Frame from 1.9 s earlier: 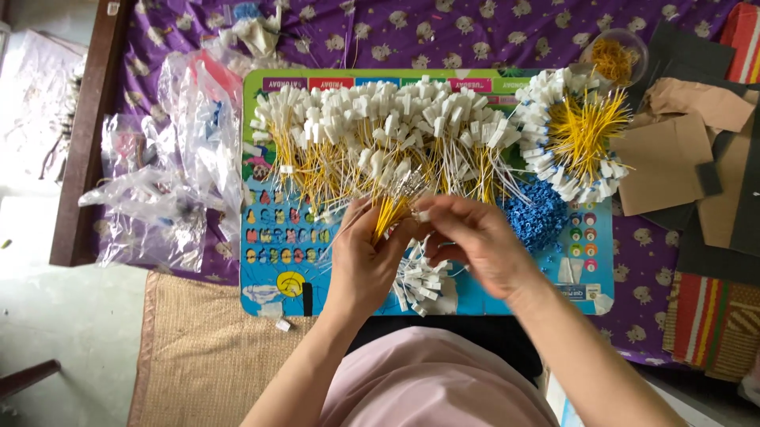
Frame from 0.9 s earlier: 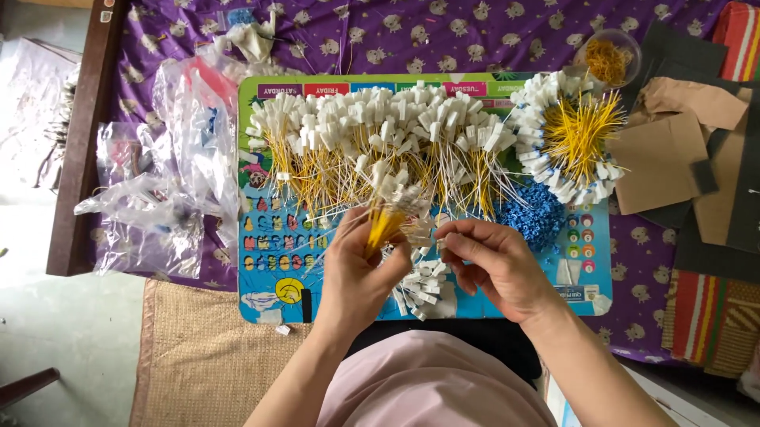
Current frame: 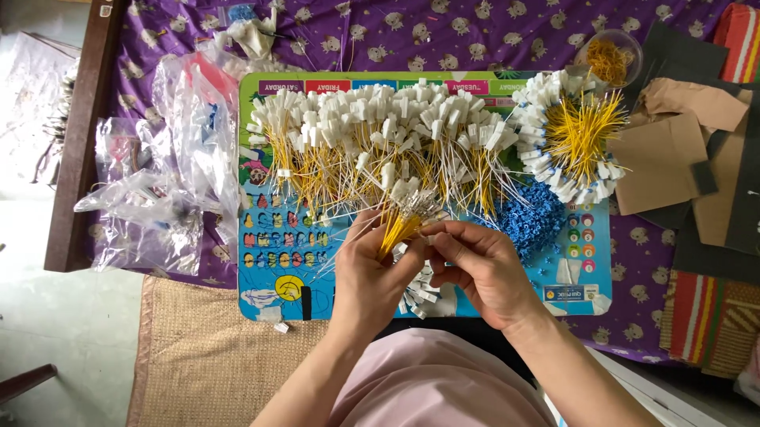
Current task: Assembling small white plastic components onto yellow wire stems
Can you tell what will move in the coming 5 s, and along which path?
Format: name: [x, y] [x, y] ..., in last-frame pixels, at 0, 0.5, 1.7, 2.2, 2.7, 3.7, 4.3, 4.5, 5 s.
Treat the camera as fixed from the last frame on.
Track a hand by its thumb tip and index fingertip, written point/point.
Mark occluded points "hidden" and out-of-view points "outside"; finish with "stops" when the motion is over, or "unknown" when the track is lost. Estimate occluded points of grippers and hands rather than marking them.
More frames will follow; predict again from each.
bundle of yellow wires: [400, 224] [356, 205] [388, 221] [383, 220] [393, 223] [357, 215] [377, 222] [383, 221] [376, 220]
white connector with wire: hidden hidden hidden hidden hidden [401, 237] [419, 231] [413, 234] [404, 233]
left hand: [418, 241]/[403, 266] [368, 218]/[373, 226] [406, 245]/[402, 248] [401, 239]/[398, 250] [410, 239]/[408, 246] [375, 229]/[374, 237] [386, 239]/[376, 253] [391, 239]/[384, 248] [385, 233]/[374, 249]
right hand: [438, 238]/[425, 232] [432, 252]/[424, 240] [436, 235]/[430, 228] [439, 240]/[433, 226] [423, 243]/[417, 225] [412, 241]/[405, 243] [424, 219]/[414, 225] [417, 223]/[408, 228] [411, 222]/[400, 227]

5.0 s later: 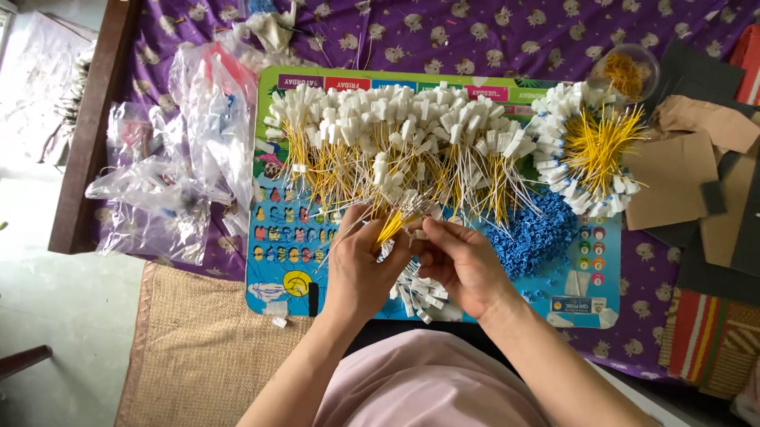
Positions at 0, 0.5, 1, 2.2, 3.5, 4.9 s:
bundle of yellow wires: [395, 221] [399, 224] [388, 219] [376, 216] [381, 207] [414, 225]
left hand: [404, 234]/[391, 249] [403, 237]/[396, 245] [402, 232]/[402, 235] [390, 232]/[376, 255] [397, 215]/[404, 220] [430, 238]/[424, 252]
right hand: [427, 224]/[416, 229] [426, 231]/[415, 237] [434, 215]/[420, 224] [424, 230]/[418, 230] [445, 202]/[436, 207] [453, 235]/[440, 230]

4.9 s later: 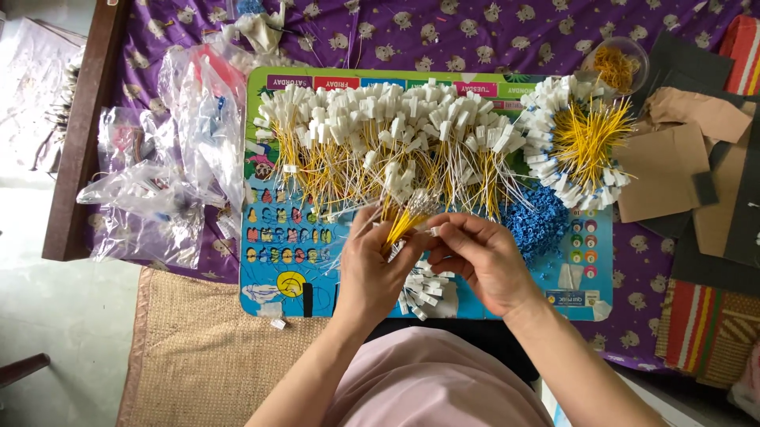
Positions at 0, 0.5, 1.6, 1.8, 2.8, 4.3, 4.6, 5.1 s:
bundle of yellow wires: [404, 221] [399, 218] [383, 219] [385, 220] [406, 227] [384, 219] stops
left hand: [419, 234]/[414, 248] [415, 230]/[415, 249] [401, 236]/[399, 243] [403, 235]/[397, 243] [417, 242]/[411, 242] [402, 236]/[398, 236] [405, 235]/[403, 236] [396, 237]/[389, 247]
right hand: [444, 230]/[430, 225] [433, 229]/[422, 228] [431, 230]/[421, 226] [444, 224]/[428, 221] [434, 229]/[427, 236] [425, 236]/[420, 228] [427, 237]/[420, 237] [441, 220]/[425, 224]

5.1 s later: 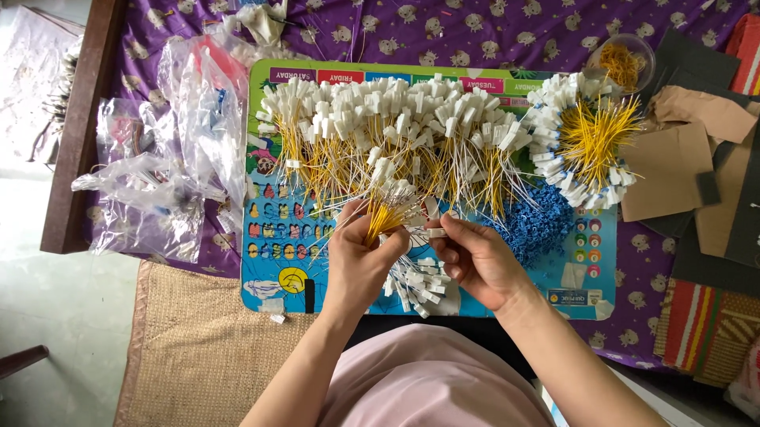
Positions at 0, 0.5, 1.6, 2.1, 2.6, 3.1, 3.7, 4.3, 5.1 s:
bundle of yellow wires: [384, 217] [383, 215] [387, 210] [375, 216] [391, 223] [403, 224] [408, 222] [389, 209] [397, 220]
white connector with wire: hidden hidden hidden [427, 262] [448, 239] [445, 237] [430, 239] hidden hidden
left hand: [400, 236]/[394, 246] [401, 235]/[406, 239] [401, 223]/[403, 227] [391, 236]/[391, 242] [402, 247]/[398, 252] [412, 246]/[408, 254] [422, 244]/[417, 246] [402, 224]/[406, 226] [416, 242]/[409, 244]
right hand: [446, 219]/[429, 222] [437, 220]/[422, 224] [439, 223]/[432, 224] [424, 271]/[425, 263] [441, 243]/[433, 234] [440, 240]/[428, 234] [436, 241]/[423, 234] [431, 238]/[424, 220] [433, 234]/[427, 226]

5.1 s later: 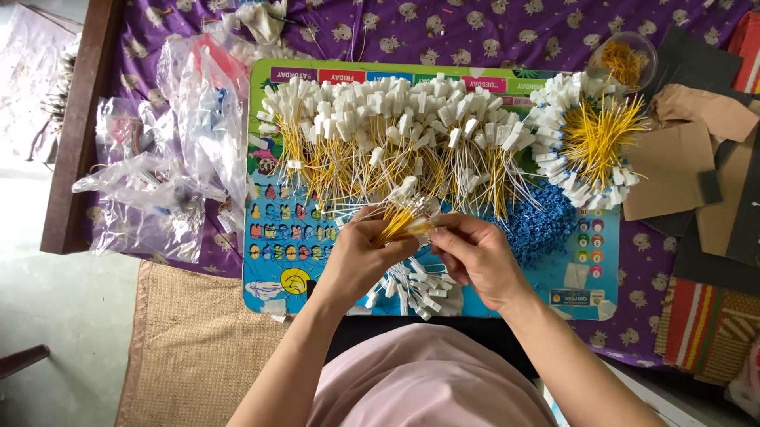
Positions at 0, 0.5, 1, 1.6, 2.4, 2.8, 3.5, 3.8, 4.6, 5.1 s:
bundle of yellow wires: [399, 222] [409, 222] [419, 227] [426, 235] [386, 216] [393, 222] [411, 233] [415, 233] [414, 231] [402, 228]
white connector with wire: hidden hidden hidden hidden [446, 269] [449, 258] [463, 239] [459, 240] [449, 237] hidden
left hand: [418, 244]/[412, 245] [412, 247]/[399, 251] [421, 246]/[405, 254] [422, 255]/[410, 262] [402, 239]/[402, 239] [414, 243]/[410, 244] [425, 257]/[423, 256] [427, 258]/[428, 255] [439, 251]/[429, 253] [416, 253]/[416, 254]
right hand: [435, 235]/[429, 227] [442, 236]/[437, 237] [429, 238]/[428, 244] [427, 246]/[426, 250] [445, 275]/[451, 267] [441, 269]/[441, 258] [462, 250]/[456, 235] [458, 249]/[450, 233] [447, 241]/[437, 234] [434, 280]/[434, 263]

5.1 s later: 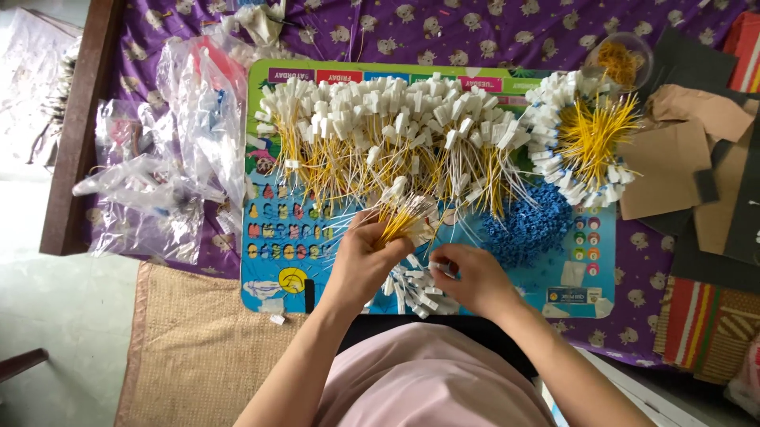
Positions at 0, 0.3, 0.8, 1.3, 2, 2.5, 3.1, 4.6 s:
bundle of yellow wires: [399, 222] [405, 227] [412, 231] [417, 230] [427, 234] [409, 222] [398, 221] [429, 236]
white connector with wire: [437, 266] [438, 241] [442, 247] [444, 246] [437, 245] hidden hidden hidden
white connector with wire: hidden hidden hidden hidden hidden hidden [452, 269] [445, 240]
left hand: [413, 246]/[413, 248] [412, 254]/[413, 253] [420, 254]/[412, 256] [423, 248]/[416, 250] [430, 255]/[427, 252] [419, 238]/[409, 244] [412, 242]/[405, 250] [435, 249]/[429, 246]
right hand: [432, 275]/[432, 259] [449, 248]/[442, 240] [449, 247]/[446, 250] [454, 236]/[452, 251] [440, 241]/[438, 251] [449, 256]/[445, 253] [449, 273]/[445, 264] [450, 233]/[448, 243]

